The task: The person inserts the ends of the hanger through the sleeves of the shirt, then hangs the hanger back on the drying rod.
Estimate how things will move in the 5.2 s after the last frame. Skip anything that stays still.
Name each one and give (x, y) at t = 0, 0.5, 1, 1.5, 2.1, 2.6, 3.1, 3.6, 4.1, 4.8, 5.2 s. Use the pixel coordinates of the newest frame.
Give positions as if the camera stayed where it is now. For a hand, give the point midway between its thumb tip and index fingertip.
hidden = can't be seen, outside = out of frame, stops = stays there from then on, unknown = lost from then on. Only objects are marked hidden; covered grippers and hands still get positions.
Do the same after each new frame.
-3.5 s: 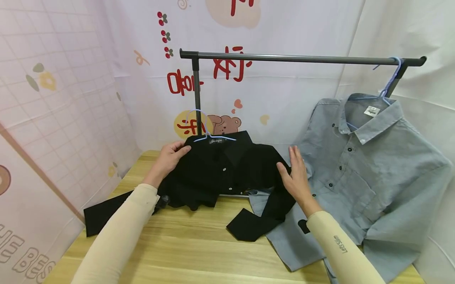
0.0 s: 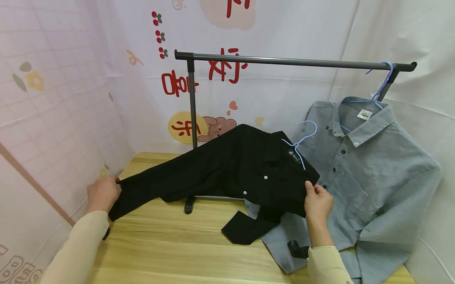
black button-up shirt on a light blue hanger: (245, 175) (248, 177) (244, 175) (246, 179) (248, 179) (247, 180) (247, 183) (248, 183) (249, 182) (237, 179) (240, 192)
left hand: (118, 183) (180, 190) (160, 172) (205, 194) (244, 225) (171, 193) (130, 209) (171, 204) (175, 202) (138, 145) (146, 178)
right hand: (309, 189) (307, 191) (309, 192) (304, 190) (304, 190) (311, 191) (312, 192) (313, 192) (317, 193) (324, 192) (319, 194)

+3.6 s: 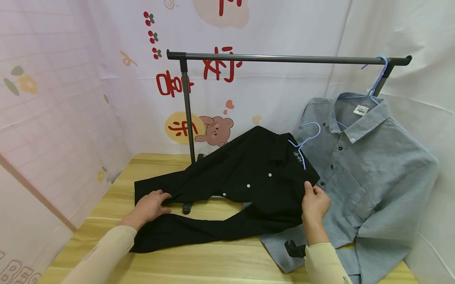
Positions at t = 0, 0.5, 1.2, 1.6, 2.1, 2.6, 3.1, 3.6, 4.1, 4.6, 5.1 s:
black button-up shirt on a light blue hanger: (245, 182) (246, 182) (233, 179) (237, 192) (236, 192) (230, 190) (233, 195) stops
left hand: (168, 205) (172, 203) (133, 147) (143, 180) (151, 194) (140, 177) (151, 211) (150, 189) (137, 213) (150, 190) (174, 152)
right hand: (310, 190) (314, 191) (321, 190) (316, 191) (316, 192) (317, 192) (315, 193) (317, 192) (318, 191) (315, 192) (314, 189)

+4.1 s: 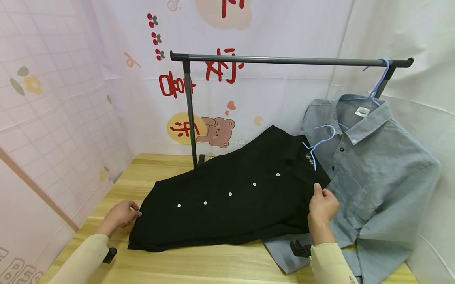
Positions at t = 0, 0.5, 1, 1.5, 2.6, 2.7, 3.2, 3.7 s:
black button-up shirt on a light blue hanger: (232, 195) (233, 196) (234, 196) (234, 196) (243, 171) (241, 167) (231, 168) hidden
left hand: (139, 213) (152, 190) (176, 152) (194, 129) stops
right hand: (320, 192) (316, 193) (316, 190) (313, 184) (315, 119) (310, 113) (273, 105) unknown

